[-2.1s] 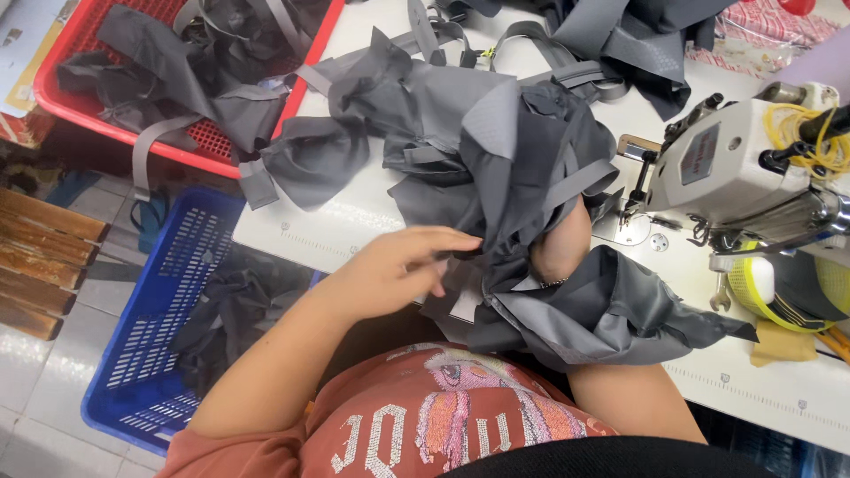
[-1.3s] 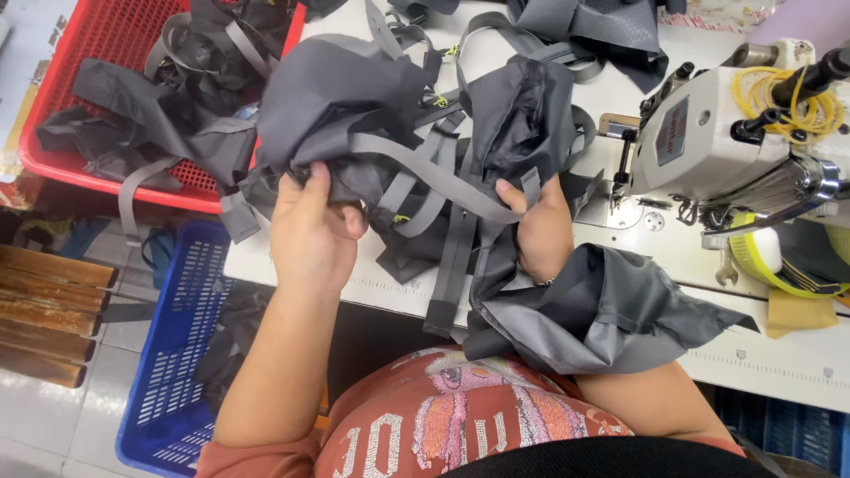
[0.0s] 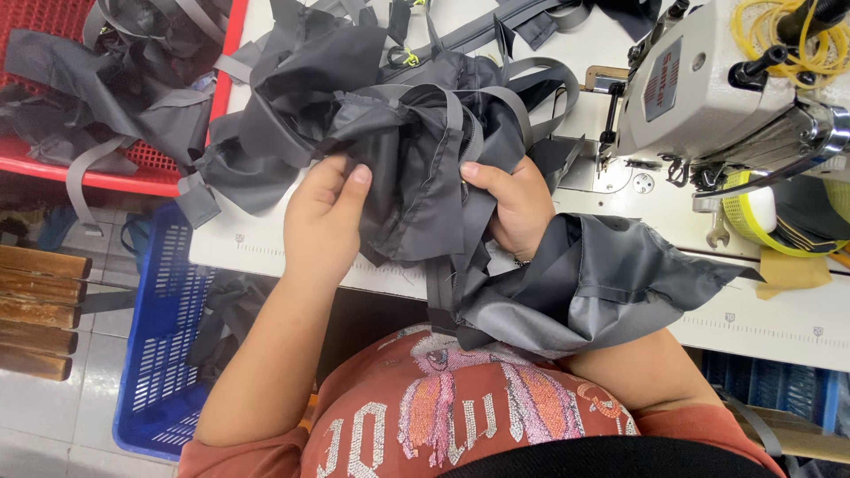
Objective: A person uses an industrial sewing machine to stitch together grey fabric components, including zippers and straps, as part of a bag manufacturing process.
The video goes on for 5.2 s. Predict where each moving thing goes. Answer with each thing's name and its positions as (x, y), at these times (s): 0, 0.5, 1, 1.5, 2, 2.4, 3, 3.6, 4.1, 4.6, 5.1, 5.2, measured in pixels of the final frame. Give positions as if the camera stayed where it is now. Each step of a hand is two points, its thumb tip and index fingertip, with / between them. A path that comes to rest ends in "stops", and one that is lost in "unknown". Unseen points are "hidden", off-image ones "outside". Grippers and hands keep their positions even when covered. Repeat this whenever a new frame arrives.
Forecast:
large grey fabric bag assembly: (545, 279) (529, 278) (524, 278) (523, 289) (527, 287) (523, 284) (523, 281) (529, 286) (538, 277) (540, 278) (546, 290) (542, 292)
grey fabric piece with zipper and straps: (312, 80) (312, 80) (312, 80) (312, 80) (312, 80) (312, 80) (312, 80) (273, 85) (115, 59) (89, 110) stops
left hand: (355, 170)/(363, 163) (397, 203)/(399, 194) (411, 222)/(417, 188) (411, 217)/(417, 178) (412, 170)/(414, 169) (365, 157)/(370, 160) (360, 162)/(366, 164) (324, 194)/(343, 130) (8, 57)/(21, 25) (309, 142)/(312, 116) (462, 361)/(447, 230) (492, 360)/(456, 223)
right hand: (463, 168)/(462, 146) (455, 183)/(457, 158) (453, 191)/(451, 165) (420, 252)/(417, 176) (434, 255)/(422, 171) (434, 232)/(437, 147) (436, 235)/(442, 145) (433, 233)/(435, 162) (428, 295)/(417, 276) (438, 302)/(425, 301) (468, 267)/(468, 263) (500, 210)/(481, 231)

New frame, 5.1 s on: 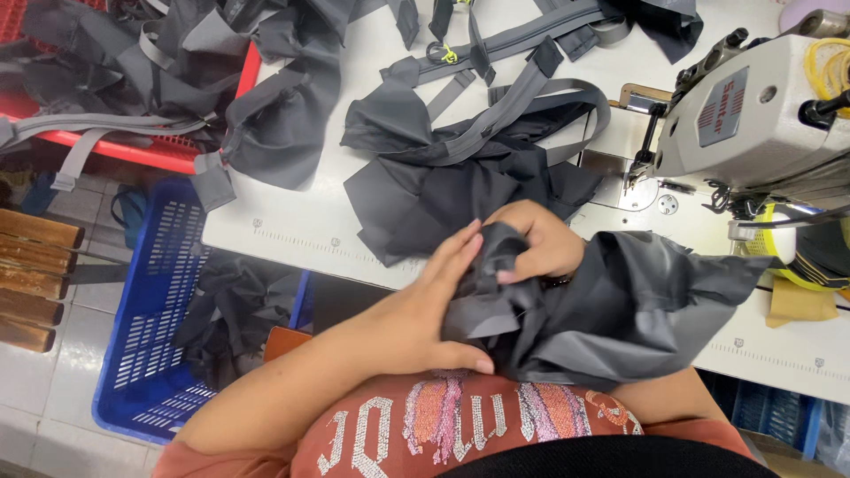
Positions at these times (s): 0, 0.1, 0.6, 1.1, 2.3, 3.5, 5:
large grey fabric bag assembly: (584, 308) (580, 309) (496, 280) (194, 70) (182, 56) stops
dark grey zippered fabric piece: (458, 173) (458, 173) (458, 173) (457, 171) (503, 196) outside hidden
left hand: (486, 371)/(477, 237) (515, 372)/(486, 230) (432, 261)/(416, 205) (168, 36)/(103, 22) (475, 260)/(477, 235) (489, 1)/outside unknown
right hand: (495, 276)/(493, 272) (535, 222)/(508, 241) (544, 162)/(527, 146) (476, 177)/(476, 153) (495, 184)/(498, 152) (609, 271)/(631, 268) (578, 266)/(594, 245)

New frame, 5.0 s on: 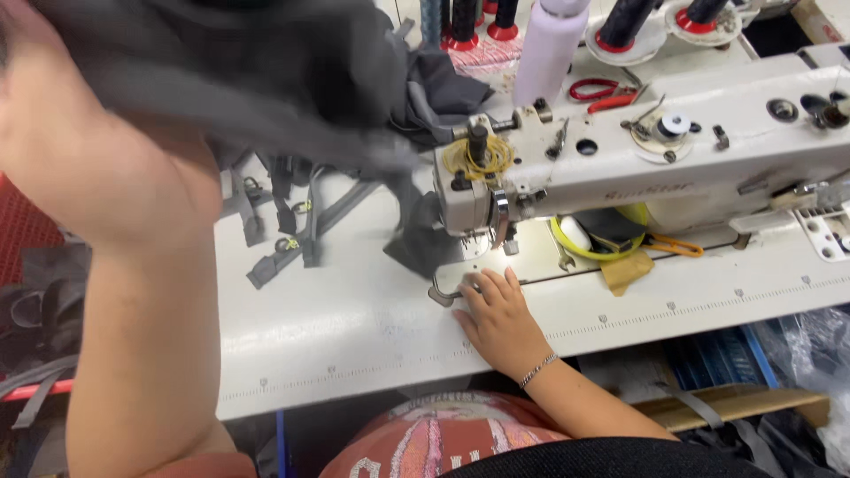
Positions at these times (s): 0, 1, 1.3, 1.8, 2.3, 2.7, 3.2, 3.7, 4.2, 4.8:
grey fabric panel with buckle and strap: hidden (387, 255) (399, 285) (396, 298) (395, 306) (392, 331) (372, 313) (410, 308) (427, 312) (433, 326)
right hand: (458, 312)/(460, 291) (483, 341)/(458, 332) (547, 368)/(525, 368) (572, 279)/(568, 271) (527, 319)/(517, 298) (427, 302)/(418, 287) (473, 318)/(467, 310) (538, 332)/(535, 323) (538, 318)/(532, 309) (549, 320)/(538, 316)

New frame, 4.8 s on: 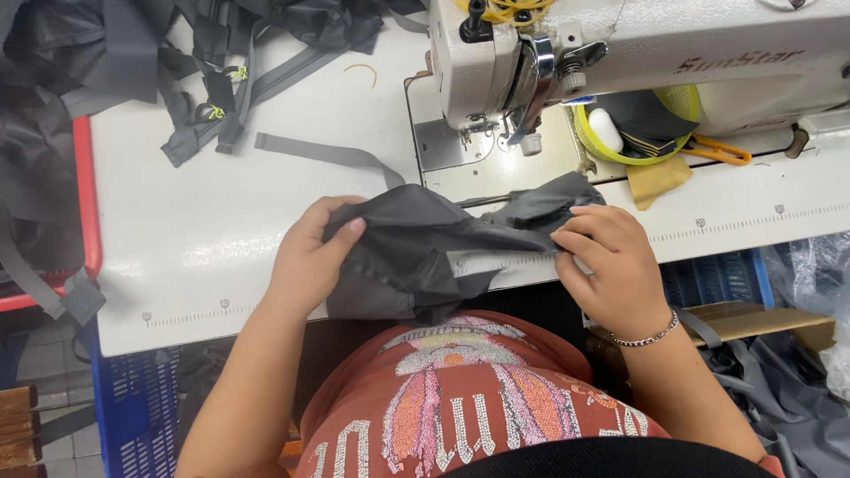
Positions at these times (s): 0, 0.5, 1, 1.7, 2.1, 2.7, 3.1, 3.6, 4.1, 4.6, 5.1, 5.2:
grey fabric panel with buckle and strap: (425, 246) (349, 255) (333, 176) (449, 216) (440, 232) (437, 257) (423, 245) (428, 244) (426, 246) (429, 257) (427, 248) (428, 246)
grey zipper strip with neon pull: (272, 82) (272, 82) (272, 82) (272, 82) (272, 82) (272, 82) (272, 82) (303, 127) (312, 152) (329, 198) (148, 157) (109, 181)
grey zipper strip with neon pull: (242, 90) (242, 90) (242, 90) (242, 90) (242, 90) (242, 90) (242, 90) (242, 90) (228, 99) (227, 114) (240, 105) (240, 105)
left hand: (363, 217)/(362, 207) (238, 186)/(210, 139) (238, 82)/(212, 35) (392, 195)/(412, 195) (426, 215)/(406, 200) (415, 202)/(437, 188) (358, 108)/(354, 75) (350, 123)/(354, 107) (298, 140)/(268, 130) (260, 197)/(264, 172) (156, 207)/(168, 202) (152, 205)/(163, 191)
right hand: (562, 242)/(551, 237) (496, 256)/(504, 235) (554, 221)/(527, 191) (537, 183)/(522, 171) (482, 191)/(486, 194) (459, 220)/(455, 212) (453, 214)/(444, 193) (457, 214)/(443, 191) (455, 212)/(443, 189) (458, 211)/(446, 187) (458, 209)/(444, 179) (460, 210)/(444, 178)

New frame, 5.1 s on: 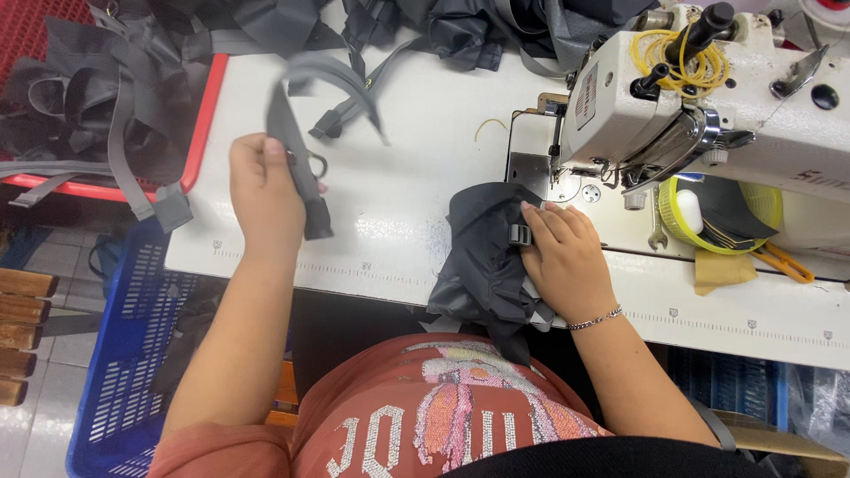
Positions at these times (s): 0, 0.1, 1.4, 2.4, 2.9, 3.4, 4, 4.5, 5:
grey zipper strip with neon pull: (286, 106) (247, 116) (360, 234) (568, 327) (505, 269) (514, 259) (508, 268) (516, 278) (512, 282)
left hand: (282, 150)/(290, 149) (282, 147)/(290, 139) (337, 168)/(348, 243) (578, 270)/(582, 263) (533, 216)/(528, 210) (542, 218)/(535, 213) (523, 215)/(520, 209) (523, 214)/(521, 200) (519, 219)/(517, 198)
right hand: (527, 239)/(523, 208) (528, 241)/(523, 207) (509, 261)/(517, 227) (497, 259)/(497, 235) (514, 265)/(523, 241) (515, 263)/(528, 228) (520, 261)/(509, 242) (523, 264)/(515, 256) (520, 271)/(513, 261)

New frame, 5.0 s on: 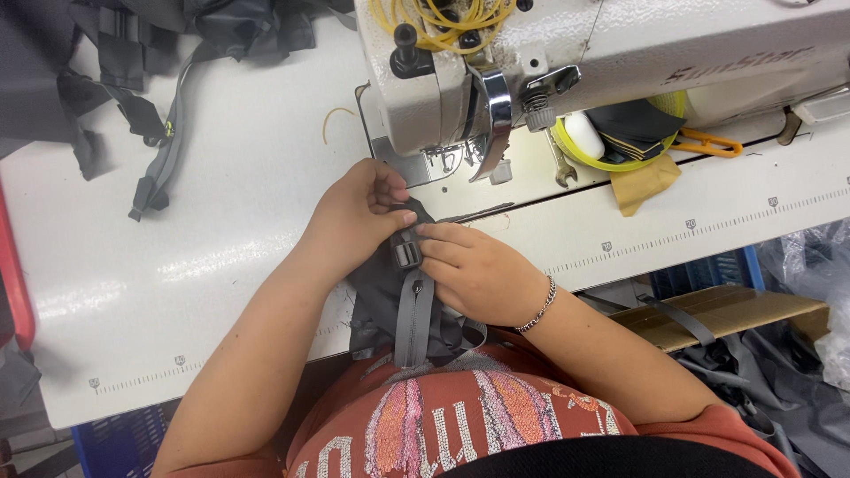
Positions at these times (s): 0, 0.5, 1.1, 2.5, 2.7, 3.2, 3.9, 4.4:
grey zipper strip with neon pull: (414, 305) (416, 304) (417, 303) (421, 300) (421, 300) (421, 300) (420, 294) (422, 280)
left hand: (411, 213)/(401, 189) (407, 208)/(401, 189) (415, 205)/(407, 193) (408, 199)/(404, 192) (413, 193)/(411, 187) (413, 185)/(411, 178) (401, 182)/(400, 181) (415, 190)/(408, 184)
right hand: (431, 273)/(420, 265) (430, 274)/(421, 266) (432, 268)/(425, 264) (416, 208)/(422, 197) (426, 206)/(429, 199) (432, 199)/(432, 200) (443, 244)/(430, 232) (445, 239)/(434, 225)

